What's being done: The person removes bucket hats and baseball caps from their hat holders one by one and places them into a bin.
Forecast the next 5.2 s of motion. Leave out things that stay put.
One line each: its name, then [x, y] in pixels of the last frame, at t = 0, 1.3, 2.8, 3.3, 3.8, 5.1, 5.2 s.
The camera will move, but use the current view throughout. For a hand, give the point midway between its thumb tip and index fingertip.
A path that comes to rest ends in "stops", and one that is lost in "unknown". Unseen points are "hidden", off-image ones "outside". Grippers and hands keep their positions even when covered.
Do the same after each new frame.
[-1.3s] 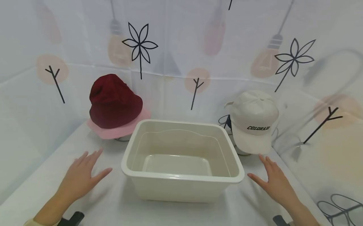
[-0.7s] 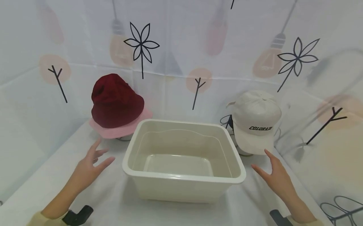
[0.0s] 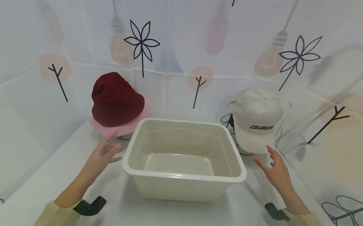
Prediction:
left hand: [123, 139] [138, 142] stops
right hand: [268, 153] [273, 141] [281, 125] [284, 117] [283, 110] stops

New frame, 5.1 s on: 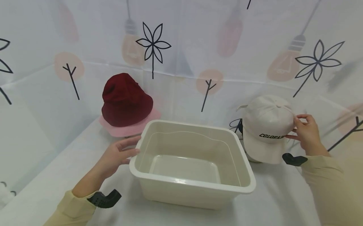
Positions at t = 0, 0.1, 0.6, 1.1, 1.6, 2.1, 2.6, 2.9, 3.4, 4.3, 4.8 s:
white baseball cap: [267, 127] [267, 127] [270, 124] [272, 122] [275, 117] [278, 111] [277, 107] [272, 106] [256, 107] [225, 110] [208, 117]
right hand: [300, 117] [300, 117] [304, 113] [309, 107] [316, 100] [323, 94] [326, 88] [322, 88] [307, 89] [271, 90] [252, 95]

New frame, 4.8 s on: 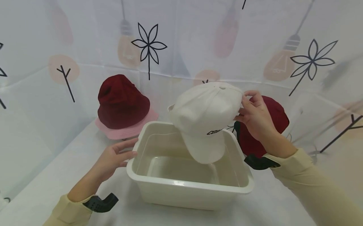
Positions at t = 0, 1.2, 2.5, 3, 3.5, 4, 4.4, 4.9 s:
white baseball cap: [205, 118] [184, 141] [172, 162] [172, 164] [173, 166] [172, 168] [172, 168] [176, 166]
right hand: [248, 96] [209, 108] [178, 137] [180, 143] [184, 160] [176, 166] [176, 166] [186, 155]

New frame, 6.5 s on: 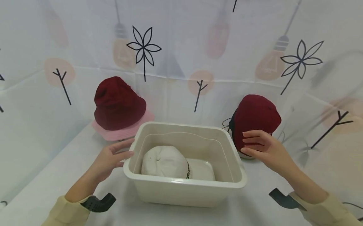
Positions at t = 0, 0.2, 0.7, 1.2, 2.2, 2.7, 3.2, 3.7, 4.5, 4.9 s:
right hand: [249, 143] [254, 143] [260, 143] [266, 141] [275, 128] [281, 120] [281, 119] [277, 119] [280, 119] [283, 116]

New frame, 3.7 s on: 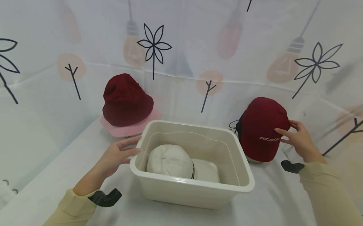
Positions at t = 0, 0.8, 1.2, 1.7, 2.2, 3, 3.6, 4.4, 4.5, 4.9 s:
dark red baseball cap: [264, 128] [263, 128] [265, 128] [268, 127] [273, 120] [276, 109] [265, 107] [240, 107] [238, 107] [222, 111]
right hand: [288, 123] [291, 123] [295, 121] [301, 114] [312, 106] [323, 94] [311, 95] [285, 96] [282, 96] [265, 99]

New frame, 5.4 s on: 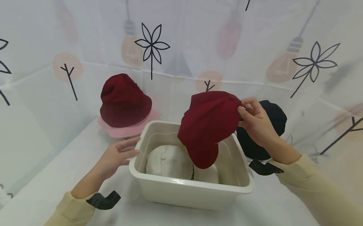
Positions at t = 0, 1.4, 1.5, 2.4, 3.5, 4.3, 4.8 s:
dark red baseball cap: [208, 125] [182, 151] [180, 152] [173, 161] [177, 165] stops
right hand: [246, 107] [197, 130] [195, 131] [178, 153] [180, 166] [201, 163] [219, 175]

